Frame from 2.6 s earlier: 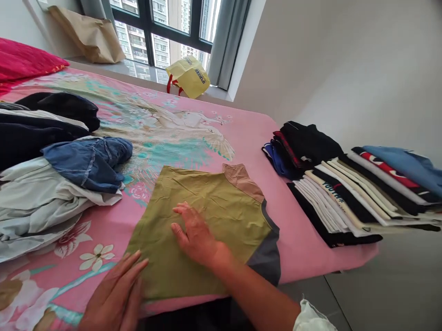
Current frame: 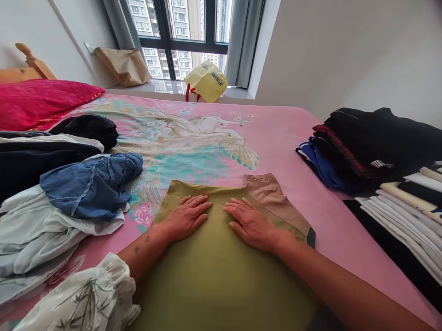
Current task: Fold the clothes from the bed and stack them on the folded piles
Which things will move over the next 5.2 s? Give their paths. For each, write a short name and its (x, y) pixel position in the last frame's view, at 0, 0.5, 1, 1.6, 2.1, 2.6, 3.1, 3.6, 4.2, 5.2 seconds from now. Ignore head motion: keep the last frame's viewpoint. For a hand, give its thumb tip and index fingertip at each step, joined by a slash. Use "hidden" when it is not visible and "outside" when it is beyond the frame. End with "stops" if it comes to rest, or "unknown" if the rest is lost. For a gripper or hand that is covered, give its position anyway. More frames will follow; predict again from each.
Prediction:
olive green T-shirt with grey and tan sleeves: (221, 257) (223, 281) (232, 287) (231, 287) outside (232, 326) (230, 276) (229, 268) (225, 261) (225, 267)
left hand: (200, 210)/(205, 200) (201, 283)/(207, 247) outside outside outside outside (125, 310)/(132, 297) (129, 318)/(122, 323) (125, 311)/(124, 309) (120, 319)/outside
right hand: (240, 212)/(233, 201) (247, 282)/(247, 245) outside outside unknown

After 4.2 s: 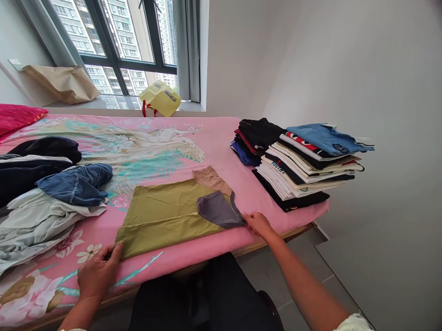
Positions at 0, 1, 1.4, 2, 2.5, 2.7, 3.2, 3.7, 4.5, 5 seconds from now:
olive green T-shirt with grey and tan sleeves: (181, 213) (180, 213) (181, 214) (182, 215) (183, 215) (186, 215) (185, 215) (183, 213) (181, 214) (185, 222)
left hand: (122, 245)/(119, 250) (121, 243)/(111, 257) (122, 248)/(115, 259) (160, 249)/(156, 231) (160, 246)/(161, 228) (140, 240)/(143, 228) (126, 241)/(129, 238) (144, 236)/(153, 230) (207, 226)/(204, 208) (139, 194)/(148, 186)
right hand: (245, 215)/(248, 224) (236, 219)/(241, 223) (237, 223)/(240, 226) (198, 246)/(194, 230) (207, 230)/(206, 218) (212, 218)/(209, 210) (224, 206)/(222, 201) (225, 203)/(223, 197) (209, 221)/(207, 210) (212, 183)/(208, 177)

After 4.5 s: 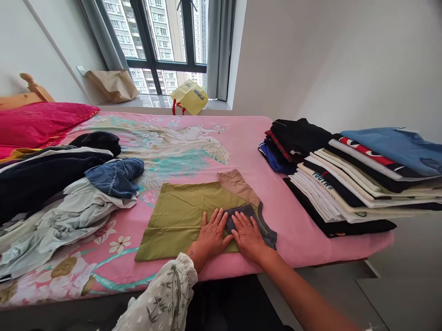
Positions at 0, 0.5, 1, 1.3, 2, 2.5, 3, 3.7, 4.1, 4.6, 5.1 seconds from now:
olive green T-shirt with grey and tan sleeves: (204, 216) (206, 222) (206, 225) (201, 225) (206, 230) (206, 229) (210, 228) (208, 227) stops
left hand: (232, 235)/(229, 214) (166, 190)/(174, 183) (164, 188)/(168, 189) (151, 209)/(155, 212) (145, 238)/(154, 231) (155, 206)/(153, 215) (160, 203)/(158, 207) (159, 236)/(164, 230) (157, 235)/(160, 233) (155, 230)/(160, 228) (174, 241)/(176, 224)
right hand: (234, 230)/(232, 217) (239, 186)/(234, 179) unknown

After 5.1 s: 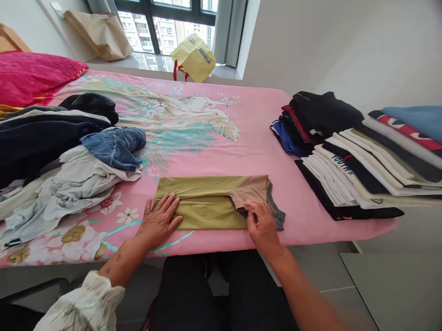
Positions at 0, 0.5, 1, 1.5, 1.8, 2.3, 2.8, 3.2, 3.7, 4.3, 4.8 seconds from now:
left hand: (180, 214)/(182, 198) (235, 202)/(242, 194) (243, 195)/(250, 192) (244, 203)/(248, 189) (235, 188)/(233, 177) (177, 187)/(174, 177) (178, 203)/(181, 198) (174, 201)/(174, 199) (212, 221)/(219, 208) (212, 195)/(212, 188) (150, 194)/(147, 185)
right hand: (252, 214)/(243, 203) (275, 206)/(266, 199) (274, 181)/(271, 184) (272, 170)/(269, 170) (248, 183)/(247, 172) (243, 194)/(252, 181) (240, 198)/(239, 189) (223, 199)/(219, 195) (210, 212)/(203, 206) (234, 205)/(236, 194) (231, 204)/(232, 195)

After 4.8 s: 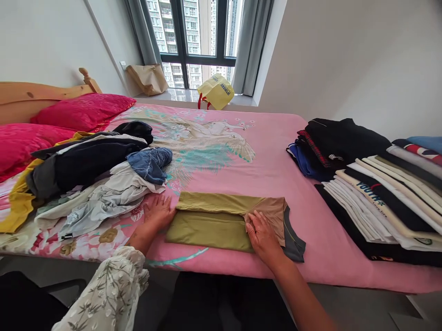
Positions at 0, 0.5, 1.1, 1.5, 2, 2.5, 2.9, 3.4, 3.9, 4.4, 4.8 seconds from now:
olive green T-shirt with grey and tan sleeves: (231, 221) (229, 221) (229, 221) (228, 218) (252, 218) (267, 216) (275, 217) (268, 217) (269, 218) (270, 219) (265, 220)
left hand: (174, 206)/(172, 197) (186, 219)/(186, 206) (183, 206)/(176, 217) (184, 203)/(179, 211) (226, 195)/(221, 193) (286, 214)/(281, 205) (286, 210)/(285, 204) (293, 224)/(285, 203) (295, 221)/(291, 202) (292, 241)/(289, 212) (275, 215)/(265, 196)
right hand: (248, 224)/(249, 215) (228, 228)/(230, 210) (287, 228)/(283, 217) (324, 237)/(325, 230) (328, 238)/(329, 229) (330, 238)/(331, 228) (331, 239)/(331, 229) (331, 239)/(331, 228) stops

